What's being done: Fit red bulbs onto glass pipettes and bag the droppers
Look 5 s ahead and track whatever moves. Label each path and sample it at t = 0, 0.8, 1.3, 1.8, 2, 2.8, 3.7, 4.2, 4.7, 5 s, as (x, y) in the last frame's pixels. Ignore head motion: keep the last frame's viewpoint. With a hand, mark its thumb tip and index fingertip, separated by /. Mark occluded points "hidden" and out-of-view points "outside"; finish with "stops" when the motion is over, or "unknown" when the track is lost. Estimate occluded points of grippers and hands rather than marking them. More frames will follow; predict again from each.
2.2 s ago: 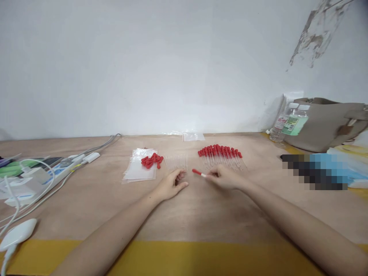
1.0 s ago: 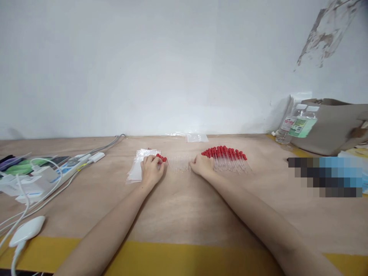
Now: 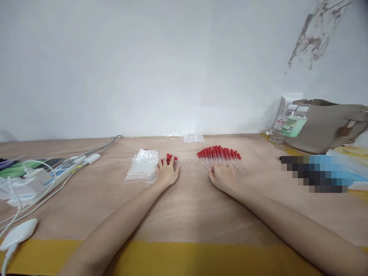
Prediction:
clear plastic bag: (156, 176) (165, 175) (154, 177) stops
red rubber bulb: hidden hidden hidden hidden (174, 165) (186, 175) (186, 184) (207, 153) hidden hidden
clear glass pipette: (207, 168) (202, 167) (208, 169) (203, 172) (202, 173) (196, 177) (197, 183) (210, 160) hidden hidden
left hand: (179, 165)/(173, 157) (177, 158)/(178, 160) (183, 167)/(182, 160) (177, 166)/(177, 166) (178, 167)/(178, 165) (191, 177)/(190, 176) (193, 185)/(195, 185) (178, 170)/(179, 167) (178, 171)/(177, 169) (181, 177)/(184, 174)
right hand: (213, 171)/(215, 174) (203, 167)/(205, 171) (210, 172)/(207, 167) (208, 174)/(204, 174) (208, 175)/(204, 175) (202, 182)/(199, 183) (199, 183)/(200, 188) (208, 156)/(210, 163) (203, 156)/(205, 156) (199, 160)/(202, 160)

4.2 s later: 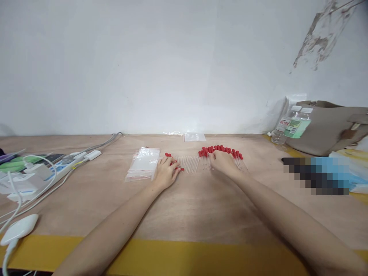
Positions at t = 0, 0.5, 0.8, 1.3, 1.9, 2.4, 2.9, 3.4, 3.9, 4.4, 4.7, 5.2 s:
red rubber bulb: (181, 169) (179, 167) (183, 173) (183, 177) (186, 174) (186, 177) (188, 183) (189, 182) (200, 151) (197, 153) (197, 153) hidden
clear glass pipette: hidden hidden hidden (195, 164) (201, 174) (198, 177) (199, 182) (198, 181) (204, 159) (199, 161) hidden hidden
red rubber bulb: hidden hidden hidden hidden hidden hidden hidden hidden hidden hidden (176, 161) (188, 180)
left hand: (180, 168)/(181, 165) (180, 169)/(179, 168) (183, 175)/(186, 172) (187, 178)/(186, 178) (190, 175)/(190, 177) (191, 178)/(192, 179) (193, 185)/(194, 186) (194, 184)/(194, 184) (174, 168)/(173, 165) (173, 167)/(172, 167) (173, 165)/(174, 164) (186, 182)/(185, 177)
right hand: (211, 155)/(212, 162) (205, 155)/(207, 155) (201, 159)/(204, 159) (195, 162)/(199, 163) (208, 176)/(204, 175) (204, 181)/(201, 182) (205, 181)/(202, 183) (201, 181)/(200, 188) (202, 155)/(204, 161) (196, 158)/(199, 161) (195, 161)/(196, 164) (200, 160)/(201, 161)

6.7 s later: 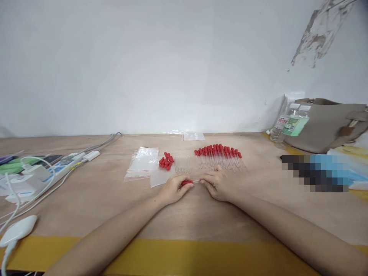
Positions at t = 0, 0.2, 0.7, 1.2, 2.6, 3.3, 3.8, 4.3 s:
red rubber bulb: (187, 182) (187, 183) (188, 175) (198, 150) hidden hidden hidden hidden
clear glass pipette: (198, 181) (198, 182) (197, 179) (201, 158) hidden hidden hidden hidden
red rubber bulb: hidden hidden hidden hidden (181, 180) (184, 173) (184, 174) (186, 179)
clear glass pipette: hidden hidden hidden hidden (188, 163) (199, 174) (195, 175) (197, 178)
left hand: (193, 184)/(193, 184) (193, 184)/(193, 185) (188, 178)/(189, 172) (170, 166)/(169, 162) (180, 183)/(186, 181) (188, 176)/(189, 171) (188, 175)/(190, 173) (190, 181)/(191, 180)
right hand: (203, 180)/(200, 183) (200, 181)/(200, 185) (199, 177)/(202, 186) (199, 154)/(201, 157) (189, 159)/(191, 159) (204, 178)/(199, 175) (202, 180)/(198, 177) (203, 180)/(198, 180)

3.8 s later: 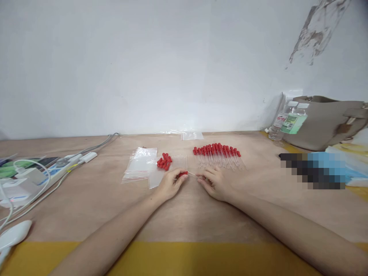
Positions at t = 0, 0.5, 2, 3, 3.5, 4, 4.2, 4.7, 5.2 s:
red rubber bulb: (183, 174) (185, 179) (203, 148) hidden hidden hidden hidden hidden hidden
clear glass pipette: (194, 176) (196, 179) (207, 156) hidden hidden hidden hidden hidden hidden
red rubber bulb: hidden hidden hidden (165, 166) (187, 174) (186, 174) (186, 175) (186, 182) (187, 180)
clear glass pipette: hidden hidden hidden (185, 164) (201, 170) (198, 176) (196, 177) (199, 181) (196, 180)
left hand: (187, 175)/(189, 174) (189, 181)/(190, 180) (169, 166)/(167, 163) (168, 167)/(166, 167) (189, 176)/(187, 176) (190, 176)/(188, 176) (190, 176)/(190, 177) (192, 183)/(193, 184) (193, 183)/(192, 183)
right hand: (201, 180)/(197, 177) (202, 180)/(197, 180) (204, 153)/(206, 157) (186, 161)/(188, 161) (205, 172)/(202, 168) (203, 180)/(199, 180) (202, 181)/(198, 181) (205, 180)/(201, 183) (200, 179)/(198, 184)

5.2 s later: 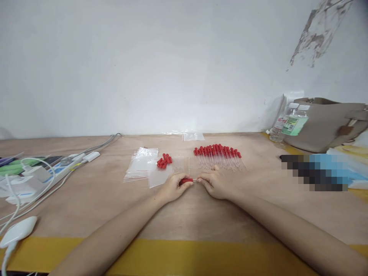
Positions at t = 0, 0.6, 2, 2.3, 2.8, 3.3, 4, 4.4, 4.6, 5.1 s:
red rubber bulb: (187, 180) (202, 148) hidden hidden hidden hidden hidden hidden hidden hidden
clear glass pipette: (197, 180) (206, 156) hidden hidden hidden hidden hidden hidden hidden hidden
red rubber bulb: hidden hidden hidden (164, 162) (186, 178) (188, 175) (188, 182) (187, 178) (197, 157) (204, 147)
clear glass pipette: hidden hidden (201, 171) (204, 171) (201, 174) (198, 177) (198, 182) (197, 178) (206, 160) (208, 155)
left hand: (193, 182)/(192, 183) (173, 169)/(171, 165) (165, 164)/(164, 165) (169, 163)/(168, 165) (189, 179)/(190, 179) (190, 177)/(191, 176) (193, 184)/(194, 183) (190, 181)/(191, 176) (174, 167)/(173, 162) (165, 166)/(164, 165)
right hand: (200, 179)/(198, 184) (206, 153)/(208, 159) (203, 171)/(206, 174) (208, 172)/(209, 174) (205, 176)/(200, 174) (203, 179)/(199, 181) (200, 181)/(197, 184) (200, 179)/(197, 182) (207, 161)/(206, 164) (206, 151)/(211, 156)

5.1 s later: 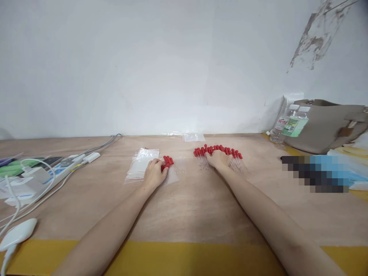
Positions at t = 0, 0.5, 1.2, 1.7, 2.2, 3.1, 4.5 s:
red rubber bulb: hidden (166, 161) (184, 177) (189, 183) (189, 178) (189, 185) (195, 153)
clear glass pipette: hidden (185, 165) (197, 161) (203, 176) (200, 179) (198, 184) (194, 161)
left hand: (167, 167)/(166, 166) (169, 163)/(171, 163) (186, 179)/(189, 178) (191, 185)/(188, 185) (191, 179)/(193, 178) (193, 187)/(194, 187) (166, 165)/(163, 168)
right hand: (207, 152)/(213, 157) (184, 164)/(189, 164) (197, 163)/(198, 164) (208, 178)/(206, 180) (205, 182)/(203, 184) (202, 184)/(204, 190) (190, 158)/(195, 162)

